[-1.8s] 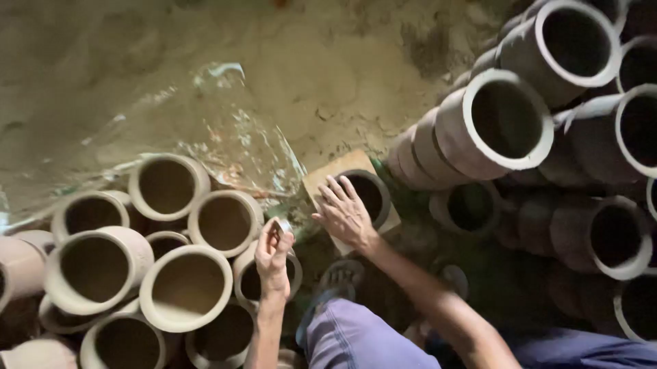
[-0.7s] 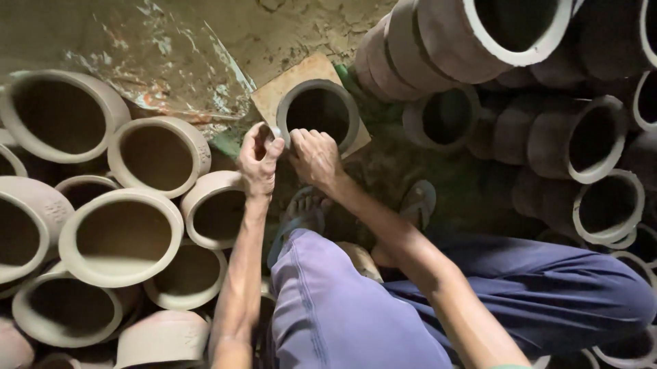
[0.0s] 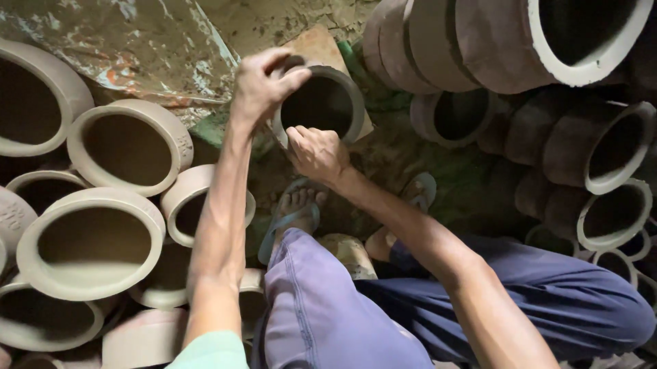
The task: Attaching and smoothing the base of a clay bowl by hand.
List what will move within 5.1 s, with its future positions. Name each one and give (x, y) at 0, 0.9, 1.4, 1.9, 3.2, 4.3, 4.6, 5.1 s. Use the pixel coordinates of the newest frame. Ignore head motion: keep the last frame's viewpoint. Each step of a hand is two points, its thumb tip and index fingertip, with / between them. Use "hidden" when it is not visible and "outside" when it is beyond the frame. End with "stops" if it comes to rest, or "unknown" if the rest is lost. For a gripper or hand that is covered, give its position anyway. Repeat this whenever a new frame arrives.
clay bowl with embossed mark: (318, 107) (314, 108) (311, 109) (303, 103) (296, 110) (297, 107) (305, 89) (289, 142)
metal ring scraper: (286, 68) (264, 123) (331, 60) (244, 114) (234, 117) (228, 100) (226, 95) (237, 96)
left hand: (299, 68)/(290, 49) (265, 124)/(259, 111) (345, 64)/(326, 47) (248, 115)/(233, 100) (232, 119)/(225, 104) (369, 145)/(349, 116) (228, 106)/(221, 81) (214, 98)/(267, 90)
right hand: (288, 151)/(293, 140) (278, 145)/(288, 137) (305, 165)/(296, 140) (273, 161)/(275, 127) (278, 169)/(278, 138) (287, 158)/(288, 139) (285, 142)/(293, 129) (343, 159)/(320, 162)

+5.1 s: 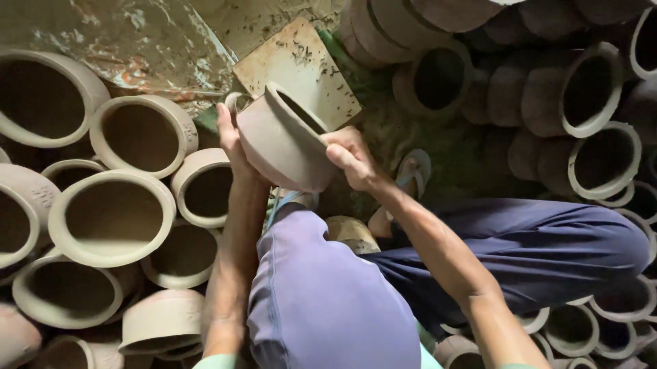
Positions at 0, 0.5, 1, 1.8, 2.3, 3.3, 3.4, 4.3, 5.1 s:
clay bowl with embossed mark: (286, 139) (310, 134) (413, 177) (386, 226) (379, 229) (364, 199) (384, 214) (408, 210) (414, 203)
metal ring scraper: (237, 106) (235, 79) (161, 89) (316, 147) (320, 136) (286, 156) (282, 158) (442, 253) (442, 246)
left hand: (218, 109)/(263, 97) (201, 95)/(234, 55) (76, 182)/(177, 110) (284, 154)/(321, 121) (287, 133)/(328, 135) (264, 165)/(290, 151) (266, 182)/(286, 164) (453, 254)/(461, 223) (452, 252)/(462, 215)
right hand: (334, 145)/(317, 154) (363, 131)/(353, 150) (505, 209)/(431, 199) (454, 242)/(415, 252) (455, 253)/(433, 259) (446, 193)/(408, 216) (446, 190)/(414, 219) (446, 202)/(403, 219) (454, 201)/(414, 218)

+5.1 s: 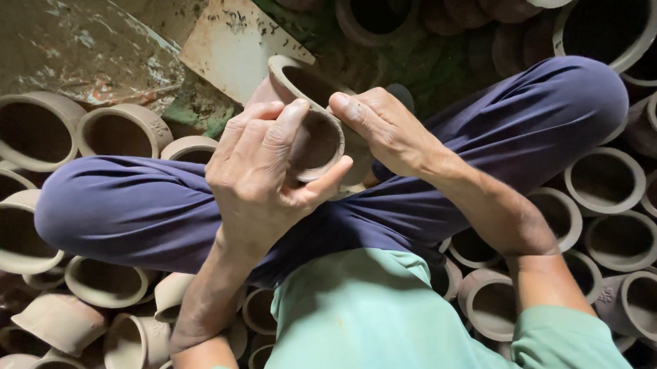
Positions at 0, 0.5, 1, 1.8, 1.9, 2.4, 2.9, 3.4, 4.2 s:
clay bowl with embossed mark: (310, 118) (318, 105) (329, 106) (327, 99) (326, 97) (312, 97) (309, 121) (321, 110) (319, 119)
metal ring scraper: (311, 144) (271, 202) (312, 157) (341, 148) (350, 128) (168, 107) (241, 59) (327, 167) (273, 177)
left hand: (344, 149)/(300, 101) (300, 201)/(264, 159) (351, 170)/(302, 118) (377, 166)/(335, 102) (393, 151)/(353, 84) (158, 128)/(168, 69) (200, 58)/(261, 46) (352, 180)/(331, 119) (302, 198)/(281, 132)
right hand: (339, 98)/(331, 135) (359, 78)/(357, 112) (385, 51)/(353, 91) (371, 58)/(352, 103) (366, 59)/(349, 109) (379, 80)/(379, 123) (344, 123)/(341, 133) (364, 83)/(373, 131) (366, 88)/(392, 125)

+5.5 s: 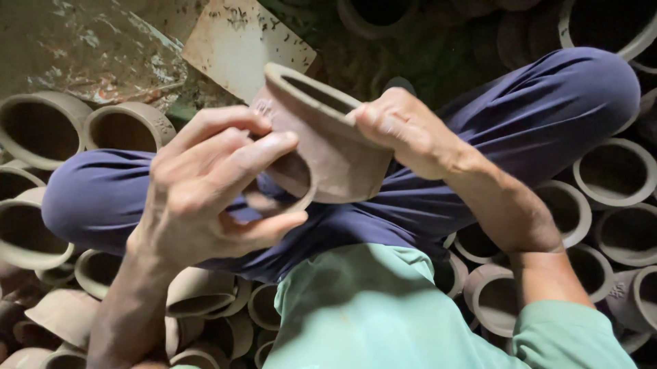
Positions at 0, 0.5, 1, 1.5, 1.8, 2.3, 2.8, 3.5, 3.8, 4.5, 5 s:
clay bowl with embossed mark: (322, 134) (327, 129) (331, 127) (333, 139) (329, 139) (330, 141) (332, 134) (333, 120) (332, 115) (310, 146) (311, 152)
metal ring scraper: (279, 181) (302, 169) (231, 197) (286, 180) (266, 195) (265, 189) (282, 177) (284, 187) (347, 142) (257, 70) (250, 75)
left hand: (307, 202)/(288, 133) (325, 196)/(306, 123) (265, 211)/(243, 143) (313, 201)/(297, 130) (296, 213)/(276, 134) (290, 210)/(271, 142) (310, 200)/(286, 128) (318, 208)/(285, 126) (377, 174)/(349, 101) (223, 71)/(285, 62) (221, 86)/(258, 55)
right hand: (367, 112)/(396, 142) (370, 104)/(398, 137) (394, 95)/(397, 137) (374, 110)/(403, 141) (379, 103)/(408, 139) (380, 108)/(408, 139) (383, 103)/(411, 137) (391, 67)/(356, 114) (375, 71)/(359, 123) (368, 199)/(380, 170) (338, 168)/(330, 173)

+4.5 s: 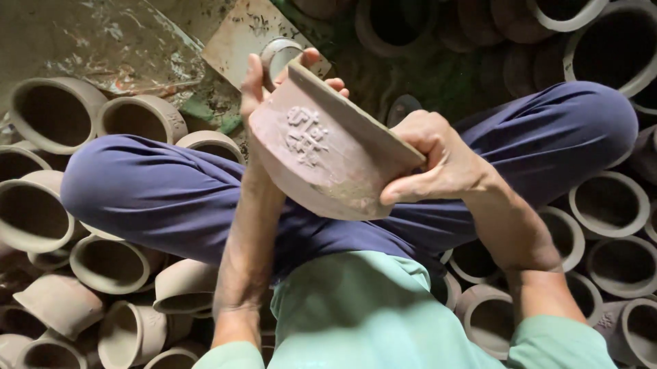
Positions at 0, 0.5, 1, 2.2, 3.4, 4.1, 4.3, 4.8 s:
clay bowl with embossed mark: (331, 144) (333, 150) (338, 142) (339, 140) (337, 150) (354, 139) (353, 131) (354, 130)
metal ring scraper: (283, 63) (282, 68) (335, 175) (290, 177) (277, 70) (376, 151) (374, 151) (368, 155)
left hand: (249, 61)/(313, 58) (257, 75)/(288, 48) (362, 193)/(338, 129) (320, 200)/(297, 134) (244, 64)/(297, 53) (408, 171)/(373, 102) (408, 167)/(371, 105) (397, 162)/(365, 111)
right hand: (386, 202)/(399, 174) (360, 168)/(348, 173) (381, 146)/(364, 172) (397, 139)/(423, 158) (383, 143)/(382, 172) (392, 117)/(377, 164) stops

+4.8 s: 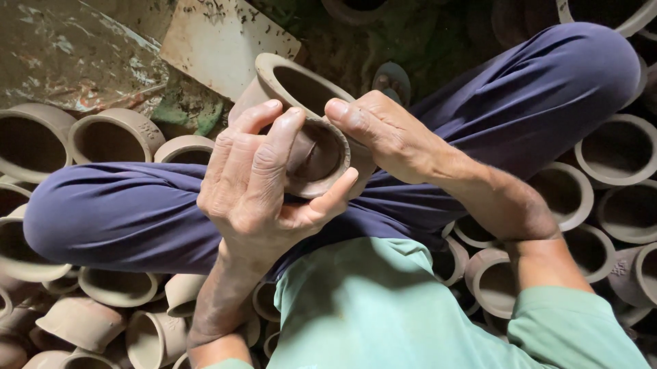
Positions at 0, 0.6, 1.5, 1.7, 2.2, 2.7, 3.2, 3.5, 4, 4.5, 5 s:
clay bowl with embossed mark: (305, 123) (306, 119) (315, 99) (316, 101) (318, 99) (319, 107) (328, 101) (328, 102) (328, 100) (325, 91) (326, 88)
metal ring scraper: (312, 157) (313, 157) (255, 213) (288, 192) (260, 220) (305, 174) (236, 224) (292, 161) (268, 168) (313, 176) (318, 174)
left hand: (350, 157)/(295, 109) (352, 169)/(295, 108) (286, 215)/(240, 168) (328, 199)/(273, 132) (292, 228)/(251, 168) (346, 179)/(286, 123) (289, 236)/(225, 173) (339, 182)/(272, 109) (322, 186)/(243, 103) (367, 192)/(301, 109) (367, 196)/(303, 115)
right hand: (337, 103)/(340, 156) (343, 93)/(347, 146) (368, 69)/(365, 122) (369, 69)/(378, 124) (379, 49)/(370, 102) (382, 48)/(359, 81) (415, 20)/(370, 34) (407, 25)/(365, 54) (406, 15)/(368, 43) (408, 9)/(359, 32) (405, 10)/(352, 24)

